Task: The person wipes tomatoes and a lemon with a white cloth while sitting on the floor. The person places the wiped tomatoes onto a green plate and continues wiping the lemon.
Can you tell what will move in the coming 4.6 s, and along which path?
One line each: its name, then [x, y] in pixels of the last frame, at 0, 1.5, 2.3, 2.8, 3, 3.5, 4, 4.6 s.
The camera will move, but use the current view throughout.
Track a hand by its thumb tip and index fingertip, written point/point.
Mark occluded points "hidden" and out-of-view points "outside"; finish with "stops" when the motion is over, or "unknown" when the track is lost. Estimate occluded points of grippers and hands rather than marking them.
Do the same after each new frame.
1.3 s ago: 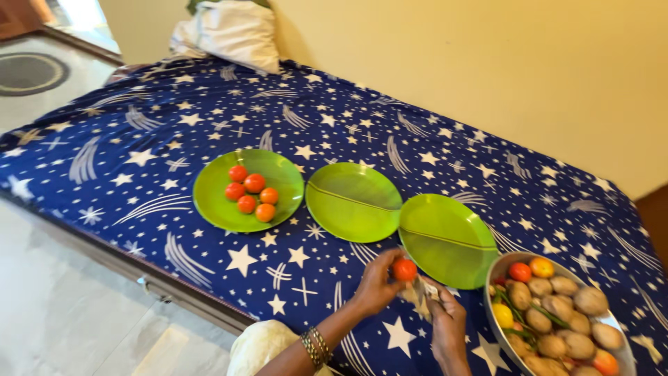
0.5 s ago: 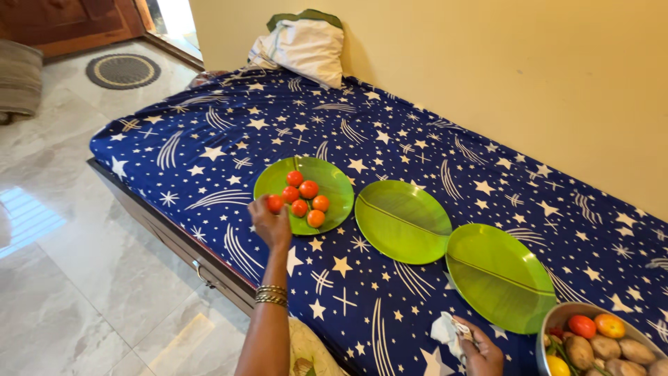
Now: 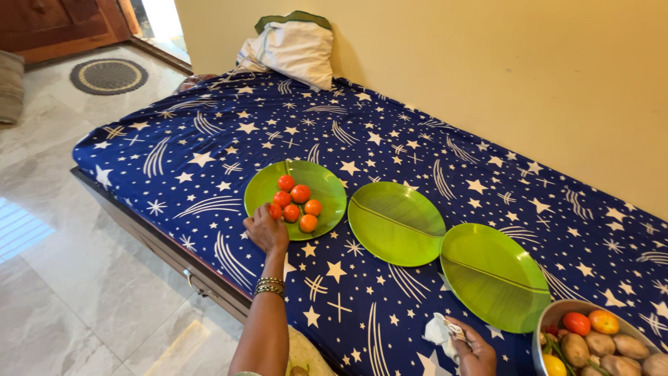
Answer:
yellow lemon: [553, 367] [553, 367] [545, 328] [475, 315] [450, 310] stops
white wiping cloth: [441, 333] hidden [443, 330] [456, 311] [462, 320] [467, 324] [472, 323] [464, 310]
left hand: [279, 218]/[269, 204] [553, 347]/[574, 346] [543, 334]/[552, 316] [444, 311]/[454, 292] [456, 327]/[463, 296] [457, 328]/[462, 299] [455, 327]/[463, 298] [455, 322]/[462, 294]
right hand: [454, 339]/[449, 320] [450, 341]/[441, 326] [455, 341]/[451, 326] [457, 333]/[455, 310] [461, 319]/[462, 301] [469, 319]/[467, 300] [472, 320]/[471, 300] [465, 324]/[466, 304]

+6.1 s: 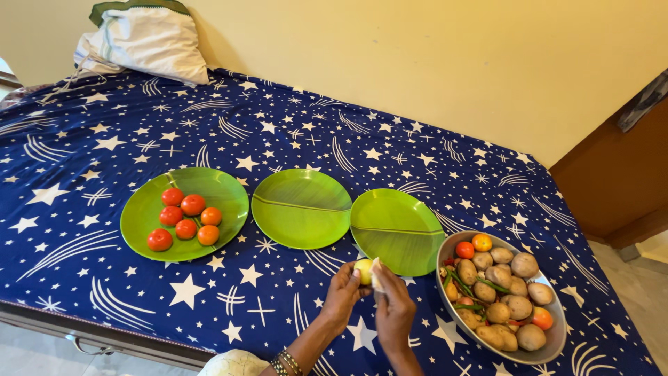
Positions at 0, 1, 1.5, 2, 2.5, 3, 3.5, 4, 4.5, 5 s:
white wiping cloth: [376, 275] [372, 274] [369, 277] [366, 276] [366, 277] [372, 277] [381, 283] stops
left hand: [357, 269]/[367, 266] [365, 273]/[366, 266] [357, 270]/[363, 267] [358, 269]/[366, 269] [360, 276]/[364, 267] [362, 277]/[368, 269] [361, 276]/[366, 267] [371, 286]/[370, 268] [365, 278]/[369, 268] [368, 280]/[373, 273]
right hand: [378, 285]/[376, 265] [374, 287]/[371, 270] [374, 293]/[370, 272] [372, 293]/[368, 272] [371, 295]/[364, 277] [377, 293]/[375, 270] [383, 289]/[383, 271] [388, 284]/[385, 268] stops

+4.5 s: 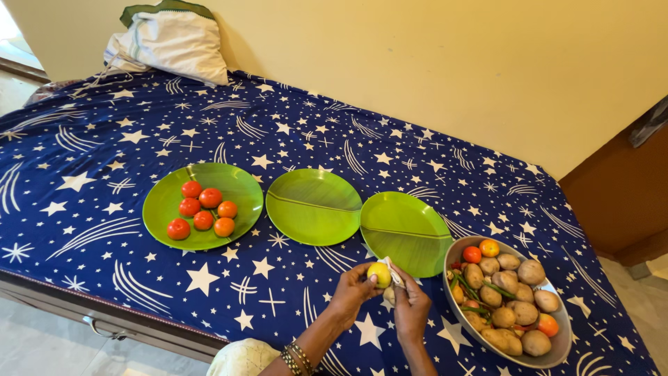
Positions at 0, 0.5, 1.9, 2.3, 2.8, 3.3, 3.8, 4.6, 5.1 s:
white wiping cloth: [394, 280] [394, 285] [380, 278] [395, 289] [397, 289] [399, 283] [390, 280] [397, 289] [398, 286]
right hand: [394, 282]/[394, 263] [397, 281]/[395, 263] [383, 291]/[379, 276] [396, 287]/[392, 271] [399, 285]/[395, 270] [402, 286]/[401, 266] [394, 289]/[392, 270] [397, 286]/[397, 273] [400, 282]/[400, 267]

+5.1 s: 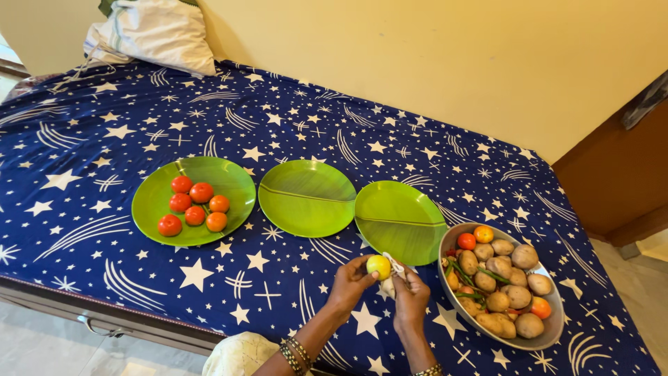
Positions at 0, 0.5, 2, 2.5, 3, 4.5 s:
yellow lemon: [378, 267] [378, 268] [371, 272] [361, 269] [368, 273] [377, 272]
white wiping cloth: [392, 276] [391, 274] [380, 268] [379, 270] [379, 272] [392, 276]
left hand: [378, 273]/[377, 256] [375, 273]/[376, 256] [367, 263]/[379, 264] [347, 254]/[365, 275] [359, 258]/[374, 278] [381, 285]/[379, 257]
right hand: [394, 271]/[394, 257] [393, 277]/[394, 259] [383, 283]/[379, 264] [383, 282]/[378, 263] [385, 280]/[381, 260] [393, 277]/[392, 262]

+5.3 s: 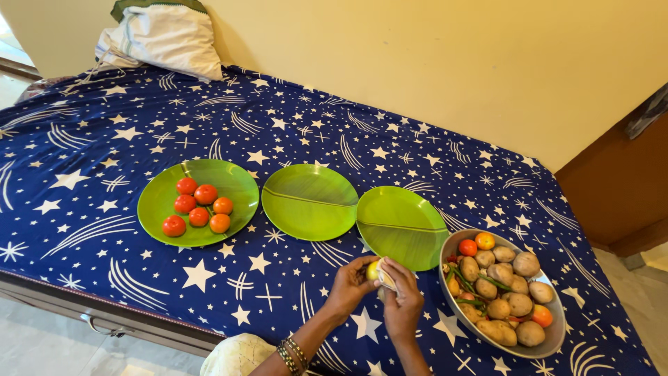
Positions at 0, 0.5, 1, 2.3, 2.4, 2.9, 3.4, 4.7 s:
left hand: [382, 282]/[381, 259] [375, 280]/[375, 264] [377, 285]/[375, 263] [358, 259]/[371, 269] [355, 259]/[372, 269] [348, 257]/[367, 277] [353, 260]/[370, 282] [365, 261]/[358, 263]
right hand: [384, 281]/[383, 263] [381, 284]/[377, 266] [390, 284]/[381, 268] [395, 282]/[397, 266] [391, 284]/[390, 267] [390, 289]/[385, 268] [389, 286]/[383, 269] [381, 288]/[376, 268]

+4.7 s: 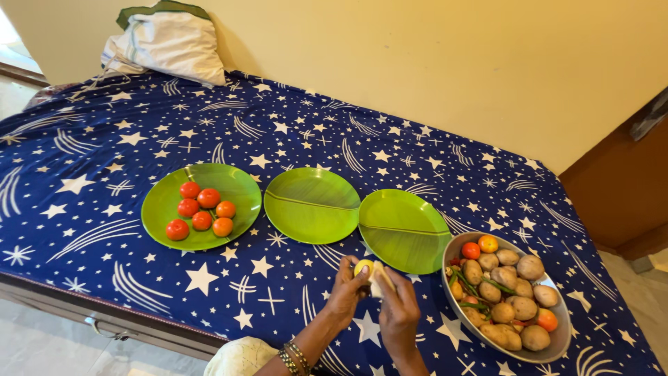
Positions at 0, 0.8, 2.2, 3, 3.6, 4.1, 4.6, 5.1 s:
yellow lemon: [364, 270] [371, 274] [374, 273] [380, 282] [373, 278] [372, 277] [372, 275] [376, 273]
white wiping cloth: [378, 279] [386, 279] [384, 279] [394, 286] [385, 282] [381, 280] [385, 278] [389, 284]
left hand: [367, 264]/[361, 266] [361, 264]/[374, 263] [377, 285]/[375, 263] [386, 299]/[381, 271] [379, 292]/[375, 266] [380, 293]/[377, 261] [379, 289]/[374, 265] [378, 278]/[375, 258]
right hand: [383, 290]/[378, 271] [391, 287]/[387, 267] [390, 295]/[385, 272] [394, 282]/[388, 266] [388, 286]/[382, 268] [391, 291]/[382, 271] [391, 289]/[385, 269] [391, 286]/[391, 266]

